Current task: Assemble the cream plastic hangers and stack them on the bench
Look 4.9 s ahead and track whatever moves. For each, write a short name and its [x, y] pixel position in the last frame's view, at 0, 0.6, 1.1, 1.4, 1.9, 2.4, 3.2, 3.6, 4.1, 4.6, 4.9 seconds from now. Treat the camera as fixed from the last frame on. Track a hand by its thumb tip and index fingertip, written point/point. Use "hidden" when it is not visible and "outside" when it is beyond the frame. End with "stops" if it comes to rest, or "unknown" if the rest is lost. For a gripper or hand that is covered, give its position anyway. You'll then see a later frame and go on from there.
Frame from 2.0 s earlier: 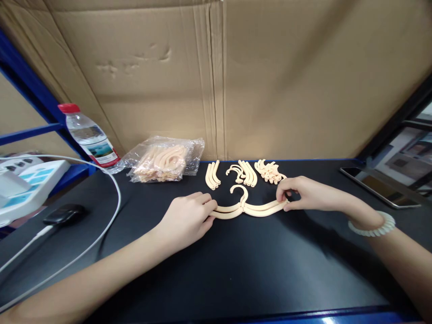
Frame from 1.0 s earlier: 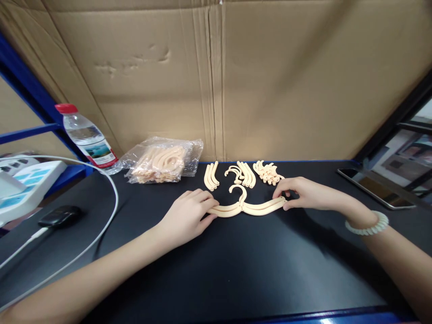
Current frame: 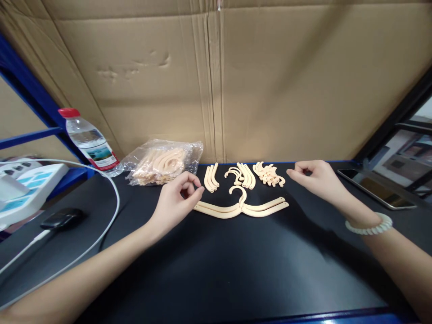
cream hanger arm: [215, 176] [215, 176] [215, 176] [215, 176] [215, 176] [215, 176] hidden hidden hidden [218, 180] [225, 180]
cream hanger hook: hidden hidden hidden hidden hidden hidden hidden hidden hidden [255, 157] [261, 164]
left hand: [203, 189]/[199, 190] [199, 190]/[205, 194] [197, 187]/[202, 192] [198, 189]/[203, 192] [206, 190]/[205, 192] [191, 197]/[176, 205] [212, 175]/[217, 180] [214, 179]/[219, 184] [225, 177]/[224, 180] [228, 179]/[234, 174] [235, 199]/[228, 189]
right hand: [288, 172]/[307, 181] [286, 170]/[302, 182] [283, 172]/[298, 183] [282, 173]/[295, 184] [281, 175]/[293, 186] [278, 176]/[291, 187] [232, 173]/[236, 172] [234, 178]/[238, 176] [235, 176]/[241, 177] [249, 165]/[253, 171] [253, 178]/[261, 181]

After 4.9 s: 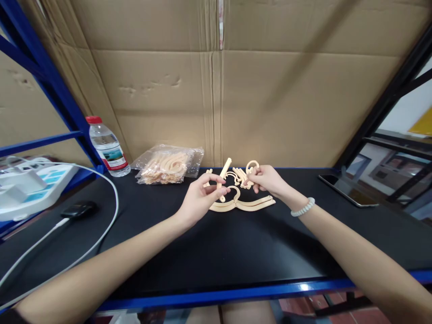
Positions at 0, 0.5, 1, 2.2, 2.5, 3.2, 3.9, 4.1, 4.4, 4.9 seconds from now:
cream hanger arm: [222, 176] [215, 175] [211, 191] [209, 199] [208, 197] [205, 190] [197, 188] [202, 193] [210, 204] [201, 197]
cream hanger hook: [252, 167] [251, 169] [246, 185] [243, 186] [244, 188] [242, 189] [235, 164] [240, 169] [238, 185] [225, 176]
left hand: [230, 190]/[225, 184] [227, 194]/[222, 190] [228, 199]/[221, 194] [231, 202]/[221, 203] [232, 203]/[223, 203] [226, 195]/[218, 195] [217, 184]/[207, 191] [224, 190]/[210, 195] [235, 213]/[234, 208] [231, 201]/[229, 198]
right hand: [245, 178]/[252, 180] [248, 182]/[252, 172] [237, 199]/[239, 197] [234, 202]/[237, 201] [233, 201]/[238, 201] [236, 191]/[233, 195] [280, 152]/[269, 178] [247, 176]/[245, 177] [235, 188]/[241, 196] [255, 167]/[254, 179]

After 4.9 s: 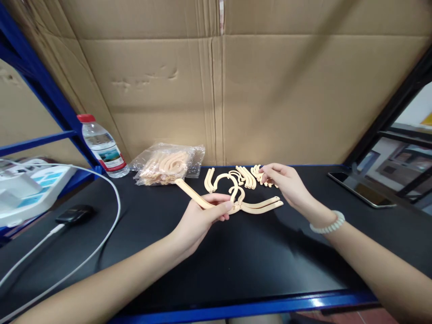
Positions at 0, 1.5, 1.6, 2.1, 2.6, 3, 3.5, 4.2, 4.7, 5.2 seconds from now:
cream hanger arm: [203, 202] [191, 192] [194, 195] [206, 206] [207, 208] [208, 212] [202, 219] [202, 216] [203, 211] [220, 198]
cream hanger hook: [229, 178] [216, 168] [219, 170] [227, 190] [229, 197] [233, 201] [234, 202] [234, 200] [229, 193] [258, 186]
cream hanger arm: hidden [259, 164] [253, 165] [257, 181] [253, 187] [256, 193] [258, 191] [263, 196] [261, 192] [267, 206]
left hand: [237, 206]/[233, 202] [226, 190]/[221, 187] [229, 195]/[225, 191] [241, 213]/[236, 212] [242, 219]/[238, 219] [244, 221]/[239, 222] [242, 220]/[234, 226] [240, 219]/[234, 224] [239, 212]/[233, 215] [221, 190]/[217, 189]
right hand: [262, 166]/[260, 179] [264, 172]/[270, 175] [261, 170]/[265, 173] [249, 205]/[244, 200] [244, 214]/[240, 209] [242, 217]/[243, 214] [241, 216]/[242, 214] [239, 218]/[241, 212] [246, 206]/[246, 203] [276, 206]/[278, 201]

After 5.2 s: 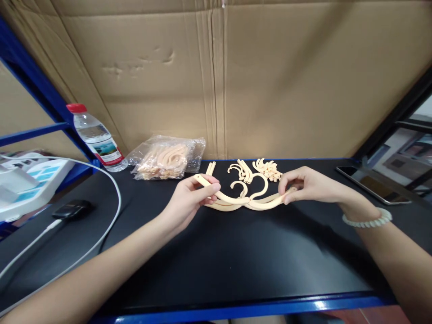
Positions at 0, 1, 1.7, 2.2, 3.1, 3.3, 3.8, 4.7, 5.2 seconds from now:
cream hanger arm: [221, 195] [223, 215] [223, 214] [223, 214] [221, 216] [221, 216] [221, 219] [222, 215] [222, 214]
cream hanger hook: [262, 182] [245, 187] stops
cream hanger arm: [271, 203] [264, 212] [264, 212] [264, 213] [269, 216] [269, 216] [267, 215] stops
left hand: [222, 186]/[217, 185] [211, 213]/[213, 214] [215, 216]/[226, 207] [215, 215]/[226, 207] [192, 189]/[180, 197] [188, 195]/[180, 197] [202, 199]/[201, 200] [213, 215]/[223, 205] [213, 216]/[223, 205]
right hand: [281, 203]/[283, 198] [275, 208]/[280, 208] [279, 210]/[272, 200] [279, 210]/[274, 201] [286, 165]/[305, 180] [285, 211]/[274, 190] [284, 212]/[276, 202] stops

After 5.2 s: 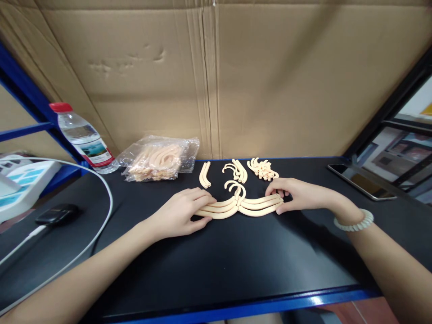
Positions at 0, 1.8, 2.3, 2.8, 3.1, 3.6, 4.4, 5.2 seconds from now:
cream hanger arm: [205, 175] [205, 172] [205, 174] [215, 162] [217, 169] [206, 186] [204, 211] [205, 207]
cream hanger hook: hidden hidden hidden [237, 161] [247, 162] [252, 184] [242, 189] [241, 195]
left hand: [208, 216]/[217, 206] [204, 183]/[211, 185] [210, 184]/[212, 190] [221, 179]/[220, 174] [225, 189]/[224, 188] [230, 204]/[223, 188] [235, 216]/[228, 212] [237, 222]/[231, 218]
right hand: [275, 212]/[270, 201] [233, 170]/[235, 165] [231, 170]/[235, 165] [240, 165]/[249, 170] [251, 174]/[255, 175] [242, 194]/[242, 188] [238, 212]/[236, 212] [236, 215]/[239, 215]

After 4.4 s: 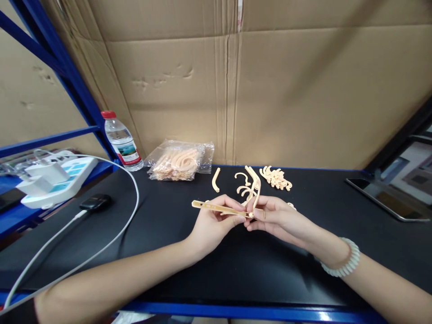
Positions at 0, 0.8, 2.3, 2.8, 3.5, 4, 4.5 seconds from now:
cream hanger arm: [221, 209] [223, 205] [214, 213] [211, 201] [217, 205] stops
cream hanger hook: [257, 193] [255, 198] [263, 202] [264, 195] [262, 196] stops
left hand: [249, 217]/[242, 213] [251, 223]/[246, 218] [250, 223]/[241, 224] [244, 211]/[235, 210] [249, 220]/[239, 216] stops
right hand: [252, 213]/[250, 214] [250, 216]/[253, 216] [244, 220]/[252, 220] [250, 209]/[251, 210] [251, 214]/[253, 217] stops

